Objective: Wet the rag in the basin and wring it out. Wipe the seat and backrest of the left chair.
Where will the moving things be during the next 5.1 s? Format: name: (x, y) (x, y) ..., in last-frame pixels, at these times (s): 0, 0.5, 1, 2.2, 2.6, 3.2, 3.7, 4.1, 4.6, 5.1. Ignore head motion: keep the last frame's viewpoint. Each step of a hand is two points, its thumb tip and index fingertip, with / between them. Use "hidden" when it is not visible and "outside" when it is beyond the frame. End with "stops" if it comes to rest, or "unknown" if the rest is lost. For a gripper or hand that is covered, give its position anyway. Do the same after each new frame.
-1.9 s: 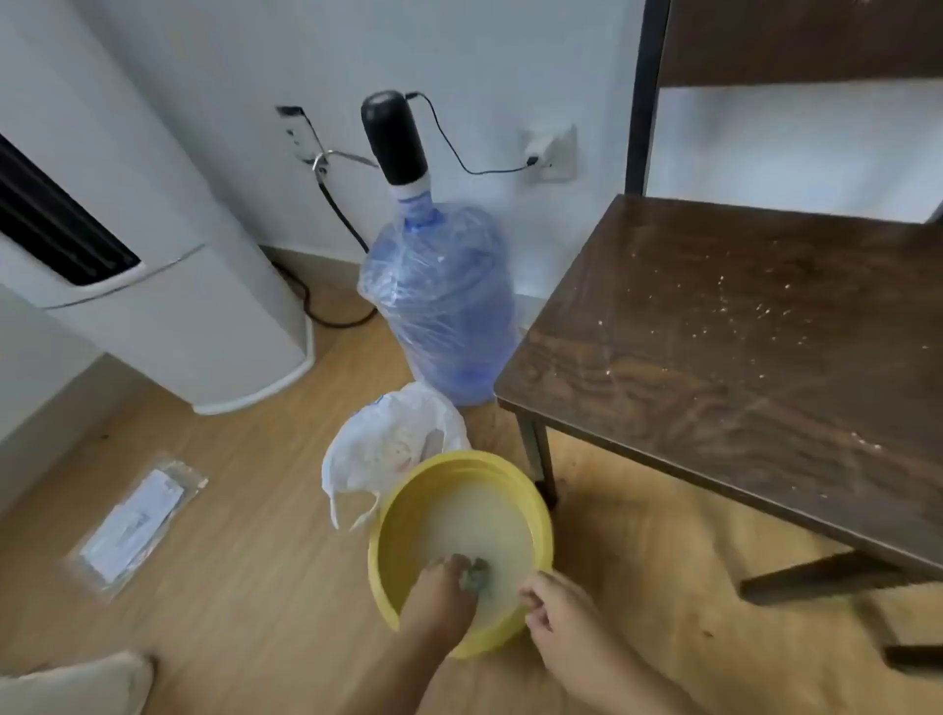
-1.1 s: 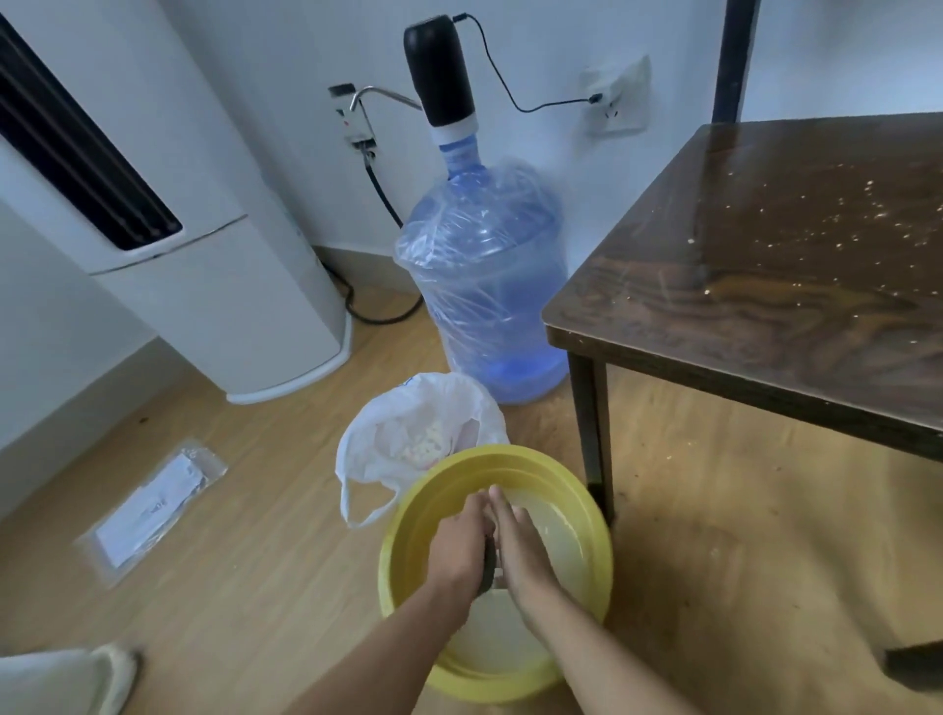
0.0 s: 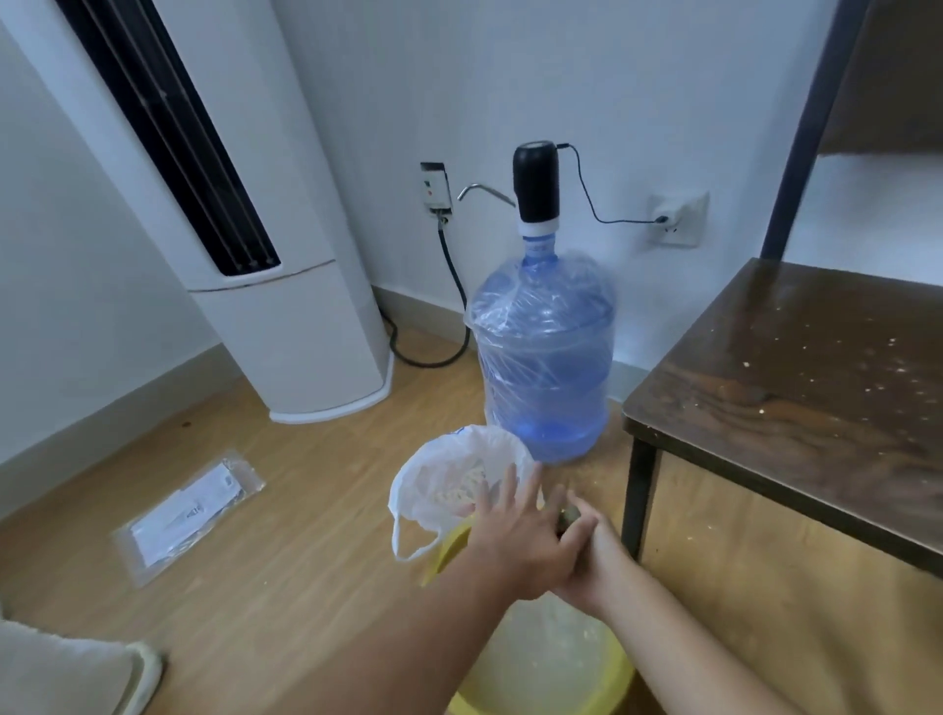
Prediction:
small green rag: (567, 519) (776, 573) outside (796, 363) (849, 324) (786, 343) (743, 390) outside outside outside
left hand: (587, 507)/(557, 485) (659, 398)/(651, 405) (662, 396)/(646, 383) (672, 409)/(656, 388) (638, 414)/(660, 386) (629, 425)/(637, 395) (590, 407)/(629, 385) (615, 400)/(644, 384) (688, 411)/(721, 381) (695, 413)/(736, 381)
right hand: (567, 489)/(528, 511) (774, 581)/(769, 566) outside (820, 356)/(782, 333) (865, 317)/(836, 298) (814, 331)/(773, 314) (784, 390)/(741, 370) outside outside outside

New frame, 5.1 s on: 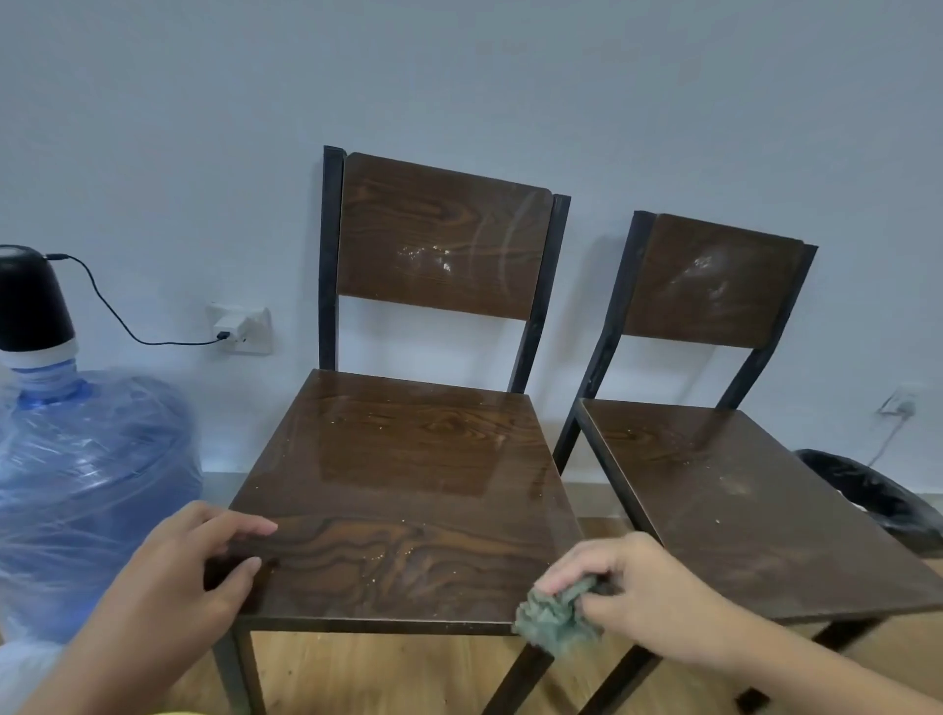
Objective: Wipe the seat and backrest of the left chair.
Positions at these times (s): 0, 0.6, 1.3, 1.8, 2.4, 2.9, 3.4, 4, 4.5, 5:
small green rag: (558, 618) (527, 489) (549, 479) (543, 478) (309, 501) (278, 436) (274, 459) (388, 423) (291, 598) (499, 441)
left hand: (261, 573)/(285, 539) (255, 562)/(273, 526) (260, 564)/(278, 529) (252, 559)/(286, 537) (209, 522)/(243, 503) (122, 566)/(167, 520) (169, 532)/(197, 517) (182, 531)/(210, 515) (235, 538)/(247, 510) (254, 543)/(262, 509)
right hand: (584, 589)/(539, 586) (538, 480)/(509, 462) (546, 471)/(529, 460) (549, 478)/(531, 469) (335, 493)/(279, 491) (295, 433)/(262, 422) (298, 449)/(262, 434) (407, 424)/(380, 413) (343, 571)/(281, 563) (520, 441)/(494, 426)

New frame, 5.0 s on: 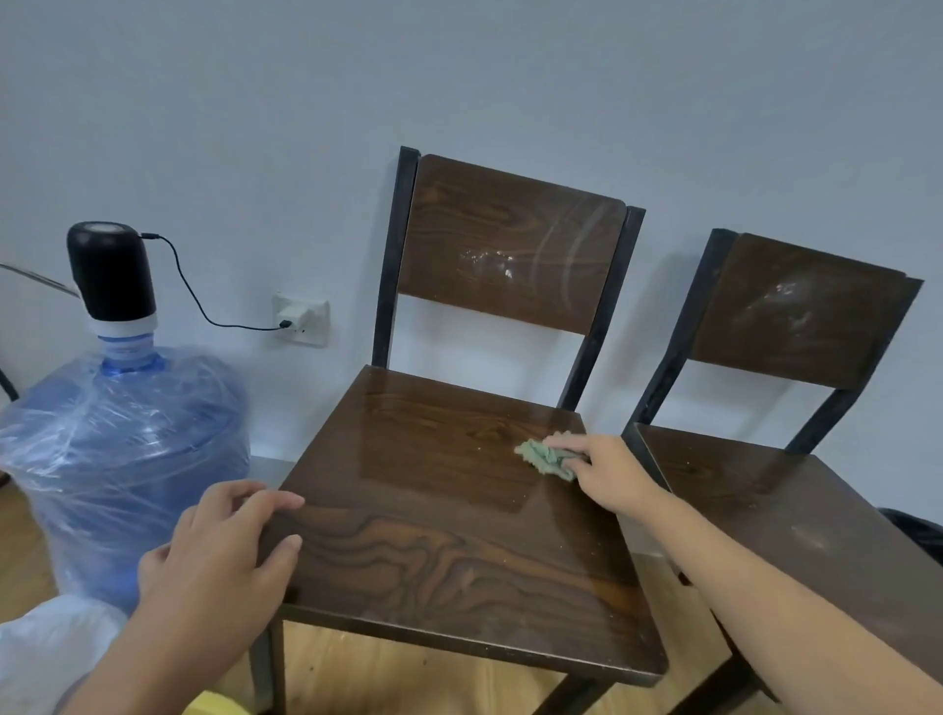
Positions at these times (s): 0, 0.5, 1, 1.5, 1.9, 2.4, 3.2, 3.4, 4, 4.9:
small green rag: (547, 457) (552, 466) (519, 539) (662, 684) (621, 351) (508, 269) (513, 178) (457, 240) (590, 233) (651, 420)
left hand: (298, 529)/(309, 496) (329, 513)/(350, 488) (334, 509)/(344, 476) (409, 484)/(418, 441) (400, 241)/(391, 230) (407, 192)/(392, 197) (405, 202)/(410, 205) (405, 202)/(404, 206) (405, 201)/(405, 206) (516, 288)/(512, 260)
right hand: (569, 459)/(542, 441) (574, 464)/(546, 447) (545, 535)/(504, 519) (669, 644)/(625, 654) (622, 343)/(604, 339) (526, 327)/(499, 294) (509, 224)/(494, 185) (465, 284)/(441, 264) (603, 266)/(567, 251) (665, 428)/(630, 404)

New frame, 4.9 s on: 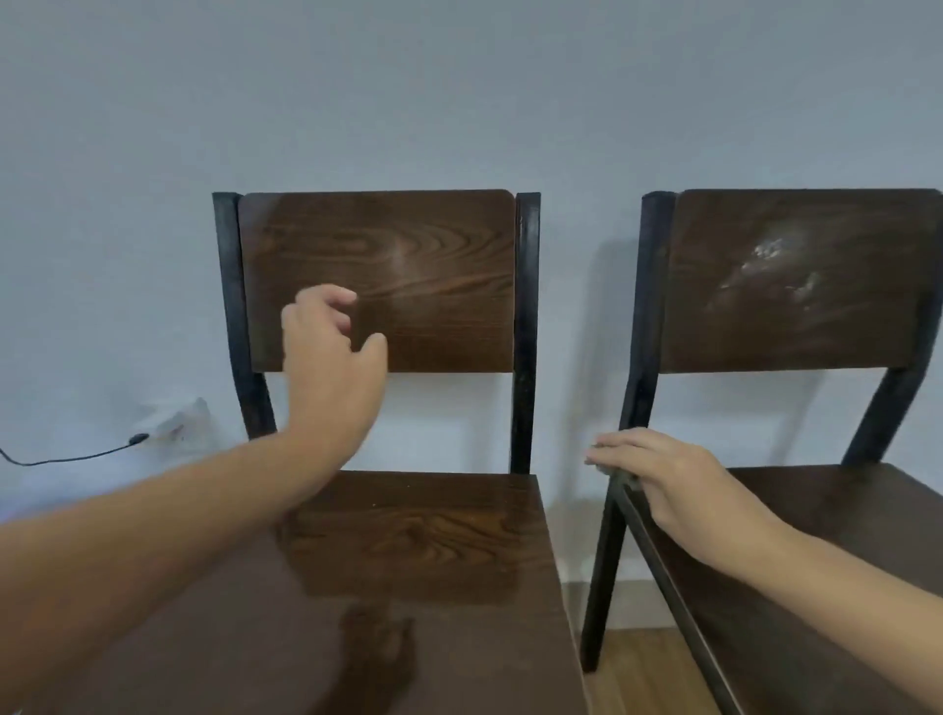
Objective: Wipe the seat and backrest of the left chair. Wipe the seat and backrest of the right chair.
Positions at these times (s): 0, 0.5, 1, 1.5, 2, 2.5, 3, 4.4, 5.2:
small green rag: (620, 476) (896, 510) (885, 542) (836, 555) (782, 570) (723, 586) outside outside outside
left hand: (375, 336)/(359, 300) (657, 508)/(663, 476) (663, 534)/(656, 485) (683, 590)/(683, 529) (698, 562)/(705, 564) (675, 489)/(682, 519) (654, 511)/(661, 533) (663, 485)/(632, 532) (700, 541)/(681, 585)
right hand: (644, 484)/(585, 458) outside/(880, 495) (924, 560)/(857, 522) outside/(927, 606) outside (767, 606)/(747, 615) outside outside outside/(923, 623)

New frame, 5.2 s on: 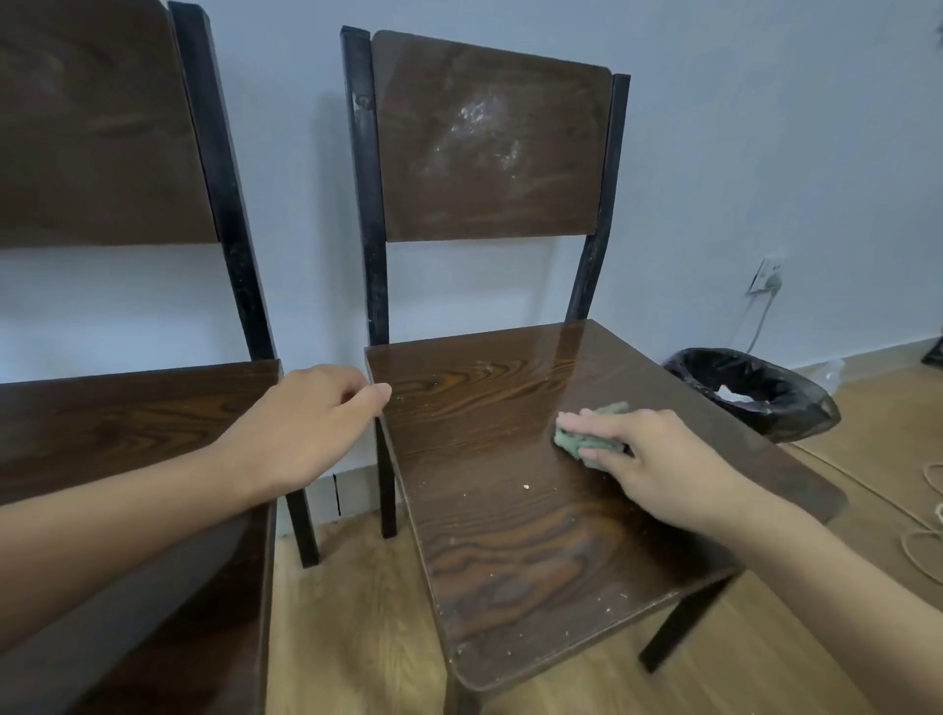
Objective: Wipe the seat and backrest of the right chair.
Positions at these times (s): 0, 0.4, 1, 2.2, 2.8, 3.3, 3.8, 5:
small green rag: (591, 436) (361, 579) (752, 471) (455, 496) (684, 416) (414, 397) (394, 389) (413, 133)
left hand: (384, 376)/(377, 419) (368, 388)/(374, 434) (399, 394)/(415, 436) (388, 393)/(391, 440) (368, 461)/(387, 439) (374, 429)/(390, 404) (348, 358)/(359, 343) (362, 138)/(347, 128)
right hand: (587, 447)/(558, 412) (398, 585)/(320, 540) (832, 505)/(762, 487) (493, 473)/(483, 461) (710, 421)/(699, 412) (448, 385)/(431, 389) (430, 378)/(416, 387) (441, 191)/(431, 137)

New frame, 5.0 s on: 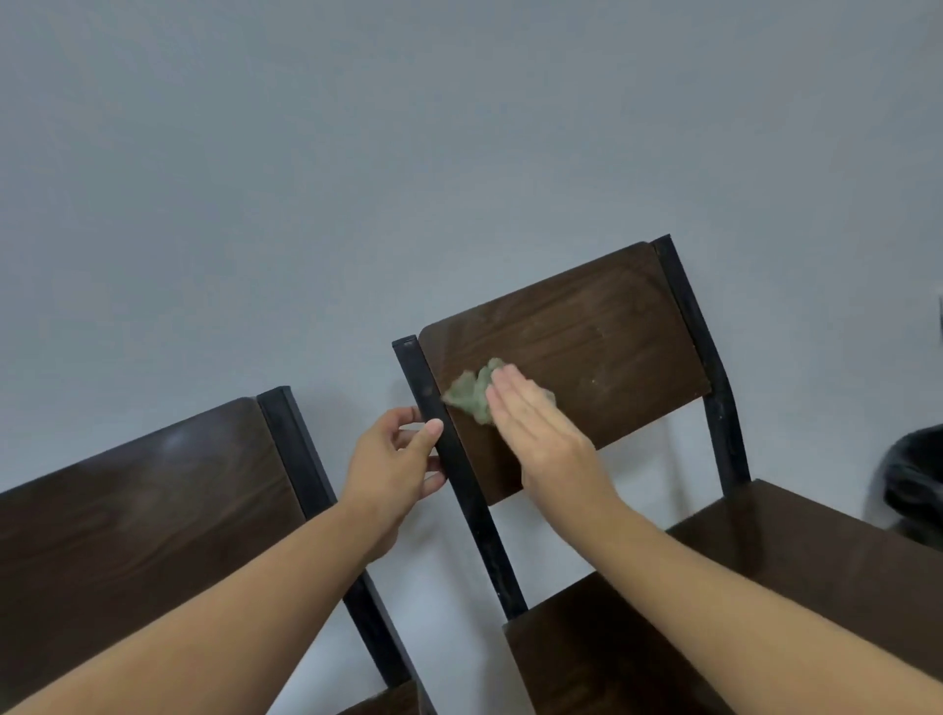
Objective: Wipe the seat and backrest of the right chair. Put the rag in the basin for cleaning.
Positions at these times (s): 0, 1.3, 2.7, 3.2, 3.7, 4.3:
small green rag: (479, 392) (650, 271) hidden hidden hidden hidden
right hand: (525, 432)/(497, 390) (691, 309)/(668, 260) unknown

